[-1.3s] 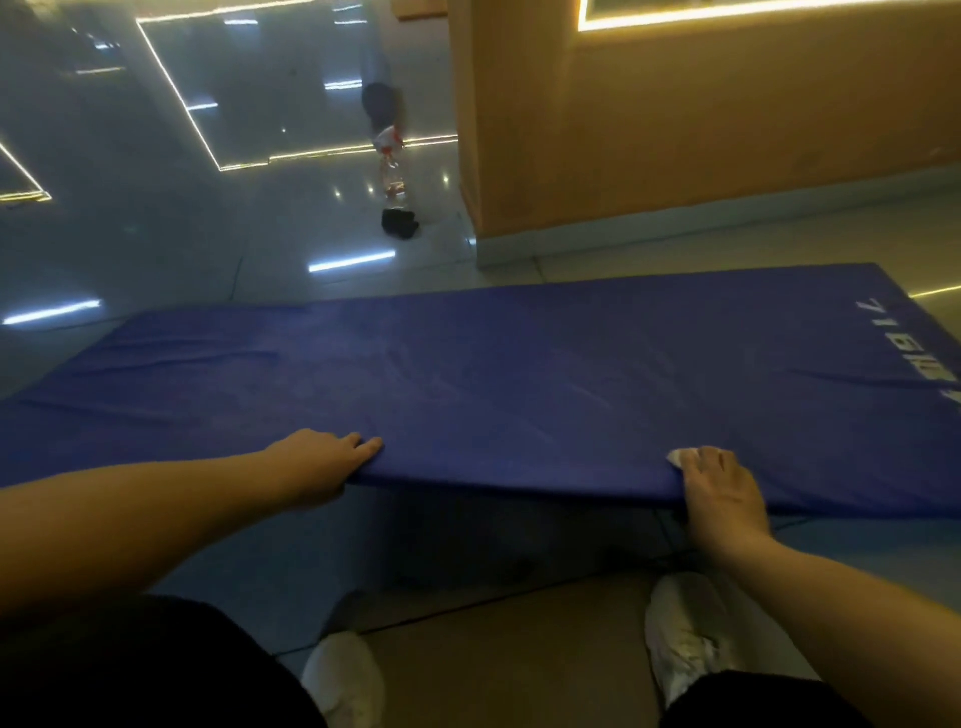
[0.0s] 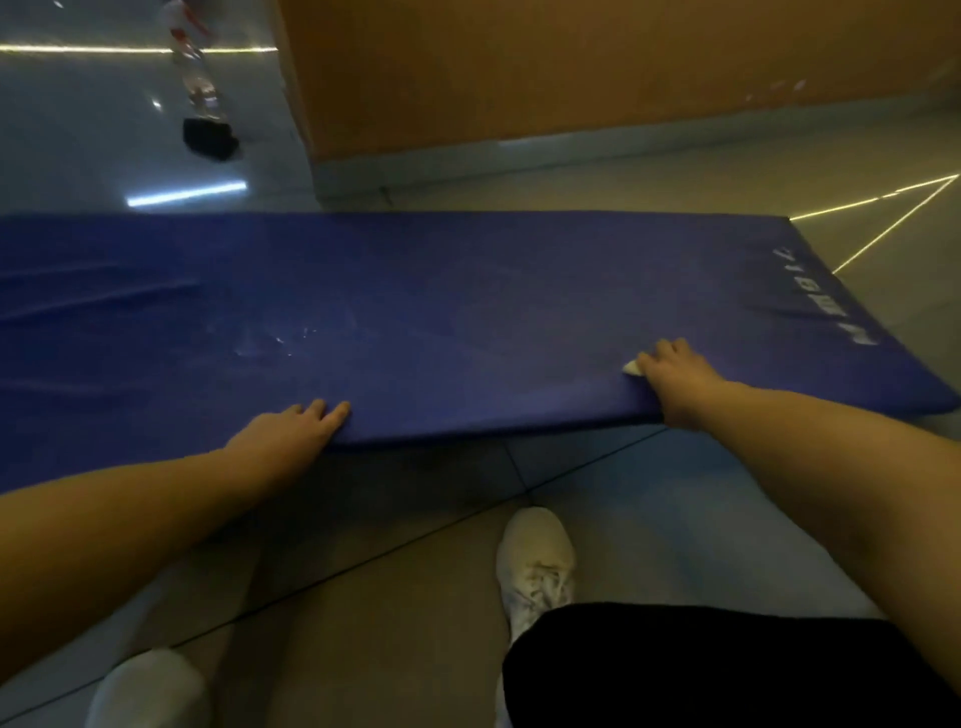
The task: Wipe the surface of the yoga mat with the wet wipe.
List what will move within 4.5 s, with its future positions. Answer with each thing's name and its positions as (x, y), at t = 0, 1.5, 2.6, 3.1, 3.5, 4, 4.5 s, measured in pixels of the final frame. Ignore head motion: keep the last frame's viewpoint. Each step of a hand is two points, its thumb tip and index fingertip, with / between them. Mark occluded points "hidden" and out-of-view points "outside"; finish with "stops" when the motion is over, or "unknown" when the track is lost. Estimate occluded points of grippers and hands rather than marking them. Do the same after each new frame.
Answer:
blue yoga mat: (368, 318) (403, 348) stops
white wet wipe: (634, 368) (319, 383) (354, 360) (361, 323) (298, 330) (354, 264) (381, 218)
left hand: (315, 458)/(352, 397) (314, 368)/(316, 382) (238, 455)/(230, 433) (233, 436)/(235, 432) (228, 364)/(232, 355) (262, 344)/(241, 305) (273, 349)/(250, 302)
right hand: (672, 412)/(643, 361) (319, 375)/(321, 383) (325, 409)/(354, 372) (340, 364)/(364, 332) (282, 374)/(297, 341) (321, 289)/(356, 269) (354, 230)/(389, 221)

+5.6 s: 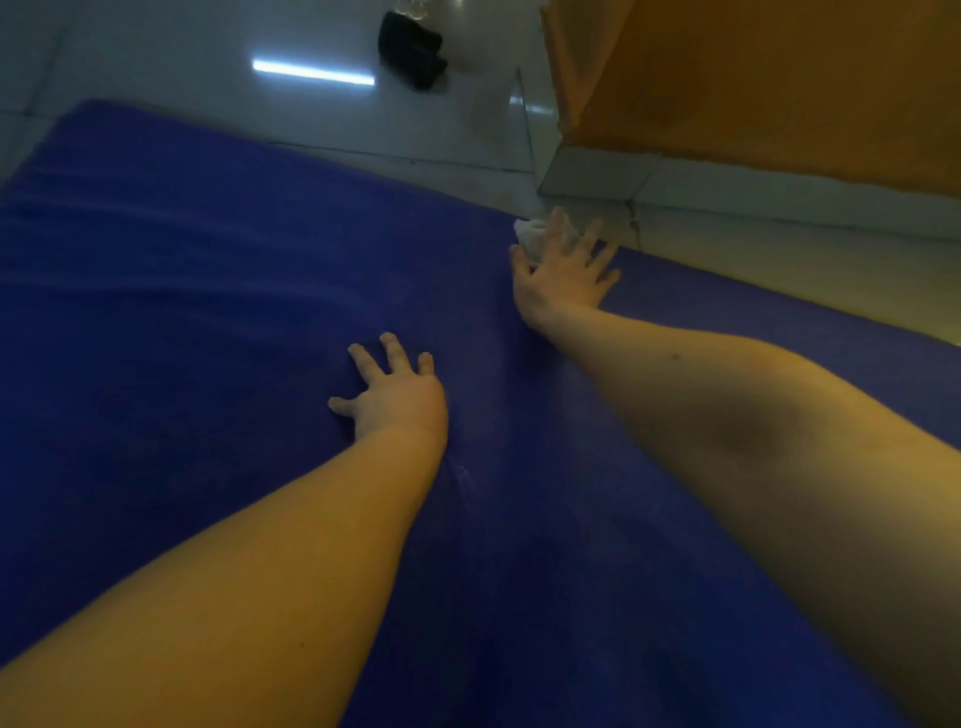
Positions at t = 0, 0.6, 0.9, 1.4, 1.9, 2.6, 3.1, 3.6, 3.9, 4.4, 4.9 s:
white wet wipe: (541, 236) (642, 260) (542, 237) (652, 280) (484, 272) (470, 291) (515, 305) (632, 330) (469, 348) (551, 378) (393, 460)
left hand: (422, 428)/(421, 345) (423, 431)/(420, 345) (420, 432)/(419, 347) (432, 439)/(421, 345) (432, 435)/(421, 341) (437, 436)/(422, 340) (438, 434)/(422, 339) (443, 437)/(424, 339) (437, 424)/(419, 337) (371, 466)/(359, 430) (413, 503)/(397, 448)
right hand: (515, 250)/(561, 217) (602, 263)/(648, 252) (499, 257)/(541, 234) (609, 286)/(663, 279) (459, 310)/(487, 266) (450, 332)/(471, 283) (477, 348)/(509, 306) (590, 350)/(645, 332) (437, 394)/(466, 343) (495, 408)/(554, 371) (392, 499)/(395, 452)

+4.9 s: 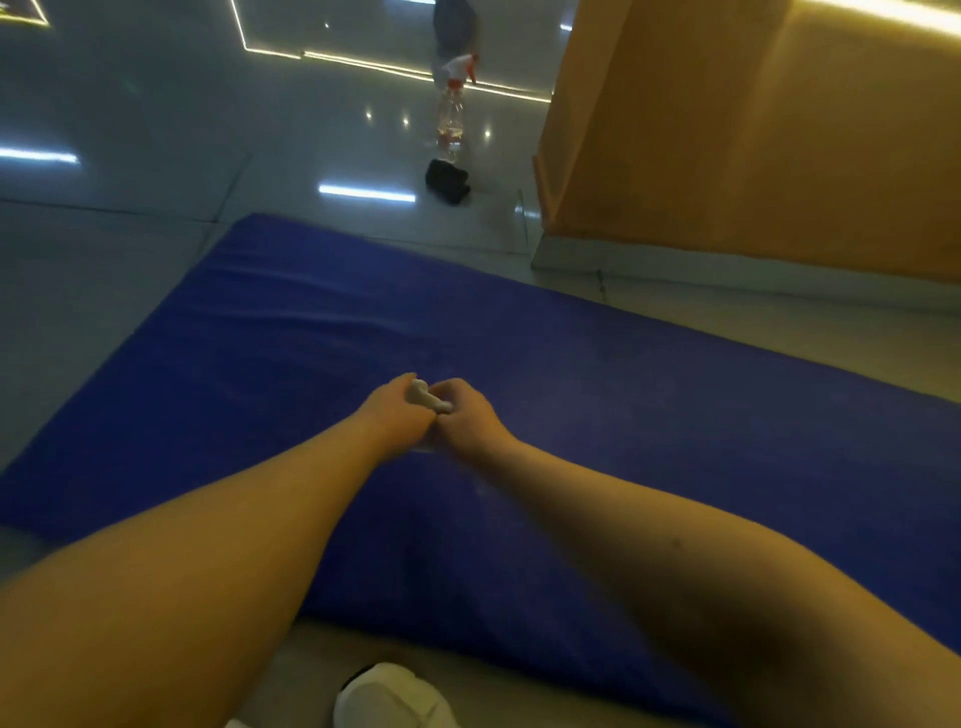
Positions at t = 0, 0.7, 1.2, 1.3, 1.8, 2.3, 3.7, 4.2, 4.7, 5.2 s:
white wet wipe: (428, 396) (469, 418) (567, 423) (552, 415) (570, 401) (444, 414) (510, 456) (626, 495) (471, 475) (464, 491)
left hand: (439, 412)/(430, 390) (470, 452)/(472, 454) (409, 514)/(396, 461) (405, 519)/(395, 450) (409, 520)/(396, 449) (408, 515)/(400, 447) (411, 519)/(399, 446) (412, 518)/(399, 446) (405, 520)/(393, 457) (363, 564)/(350, 504)
right hand: (426, 421)/(428, 399) (456, 428)/(458, 436) (537, 451)/(568, 422) (516, 442)/(551, 414) (538, 430)/(574, 399) (411, 450)/(437, 413) (470, 485)/(500, 452) (577, 507)/(612, 492) (443, 525)/(460, 476) (420, 538)/(461, 491)

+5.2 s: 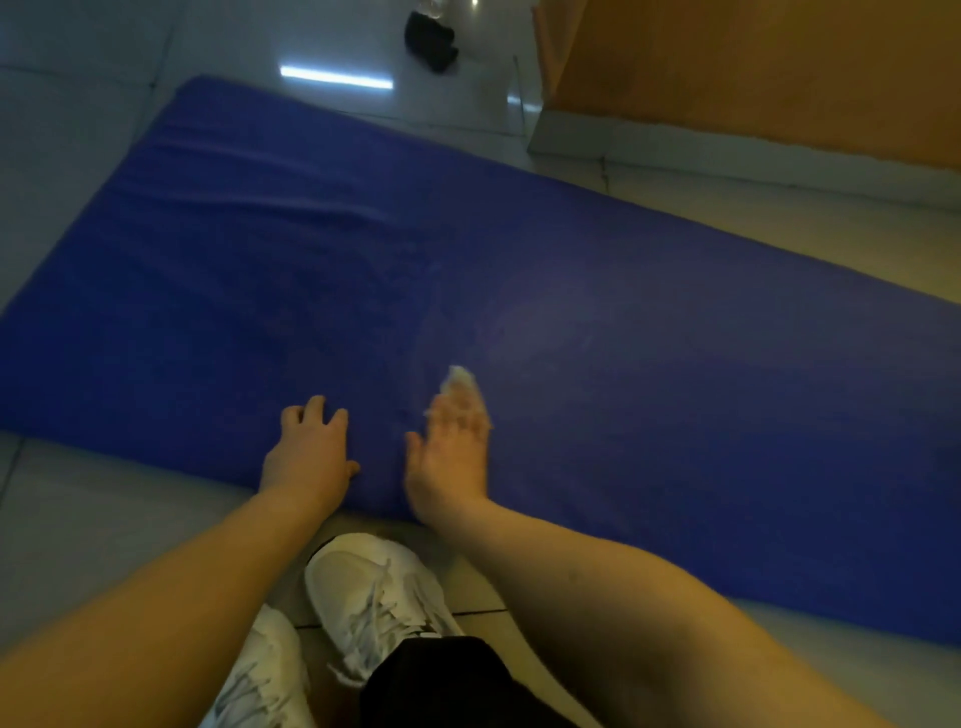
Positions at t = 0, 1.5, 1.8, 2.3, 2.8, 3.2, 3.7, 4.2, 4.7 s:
white wet wipe: (458, 386) (461, 458) (509, 489) (503, 470) (331, 403) (482, 349) (467, 311) (370, 324) (317, 301)
left hand: (359, 456)/(342, 400) (355, 471)/(337, 403) (355, 473)/(338, 404) (359, 471)/(340, 401) (292, 417)/(300, 388) (288, 426)/(268, 386) (284, 427)/(273, 373) (279, 416)/(268, 373) (296, 280)/(291, 284)
right hand: (415, 431)/(455, 387) (441, 528)/(441, 469) (507, 564)/(496, 501) (492, 546)/(492, 478) (326, 474)/(326, 410) (427, 379)/(471, 342) (433, 351)/(463, 308) (332, 365)/(343, 329) (336, 279)/(353, 280)

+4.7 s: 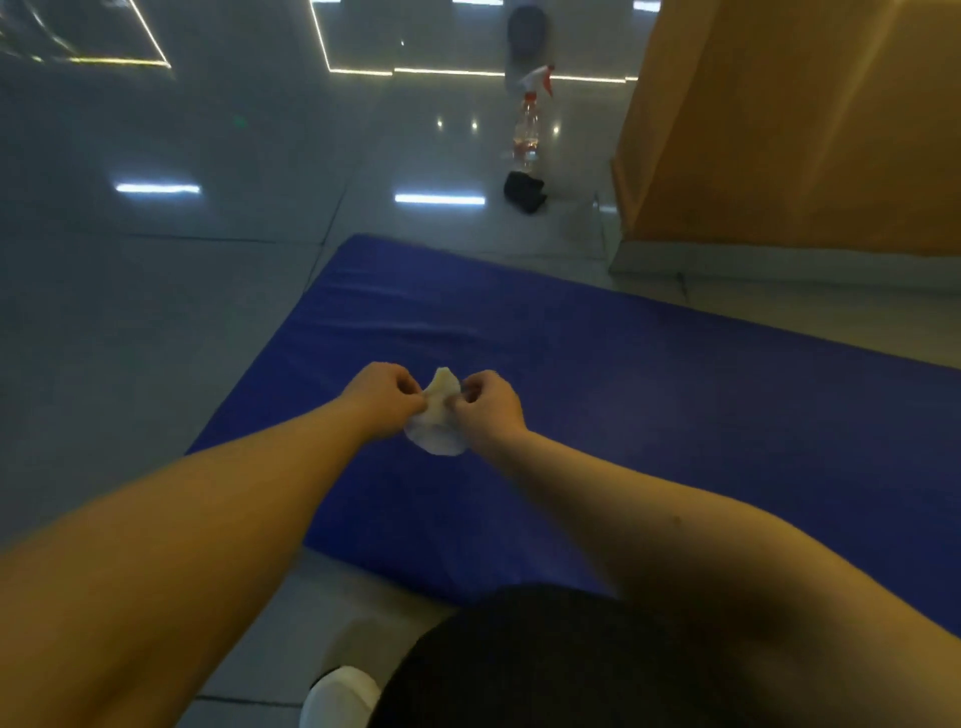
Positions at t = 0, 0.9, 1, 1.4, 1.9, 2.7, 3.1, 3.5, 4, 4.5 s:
white wet wipe: (438, 416) (426, 351) (427, 345) (566, 336) (521, 294) (507, 267) (601, 283) (480, 286) (510, 286) (585, 300)
left hand: (425, 401)/(421, 403) (406, 390)/(439, 366) (394, 385)/(436, 360) (379, 397)/(399, 360) (388, 401)/(396, 338) stops
right hand: (453, 397)/(465, 398) (430, 358)/(412, 356) (435, 347)/(424, 347) (560, 342)/(563, 344) (482, 311)/(515, 296) (475, 289)/(505, 273) (564, 296)/(603, 290) (460, 312)/(482, 288) (472, 312)/(500, 293) (551, 318)/(588, 310)

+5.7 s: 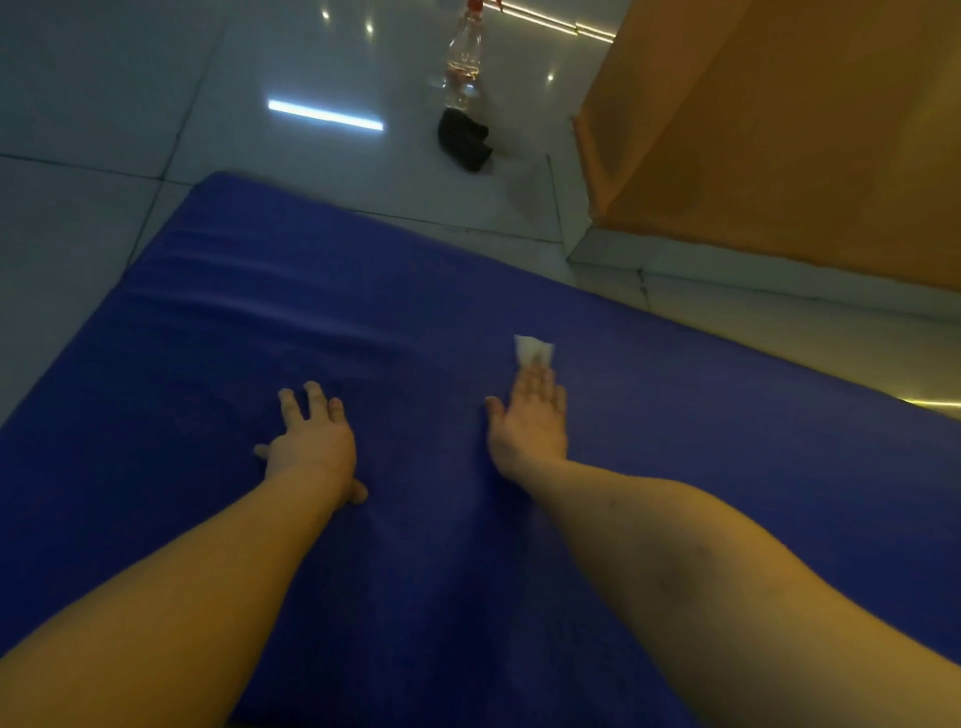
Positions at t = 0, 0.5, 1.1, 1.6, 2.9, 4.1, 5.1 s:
white wet wipe: (533, 354) (431, 373) (439, 410) (560, 433) (519, 456) (320, 494) (334, 560)
left hand: (362, 496)/(328, 393) (361, 492)/(328, 394) (363, 493)/(328, 393) (361, 495)/(327, 393) (365, 492)/(326, 402) (282, 578)/(249, 493) (307, 582)/(297, 499)
right hand: (495, 396)/(536, 368) (397, 431)/(430, 381) (391, 472)/(432, 421) (498, 457)/(550, 441) (480, 514)/(515, 467) (275, 581)/(309, 506) (372, 594)/(345, 535)

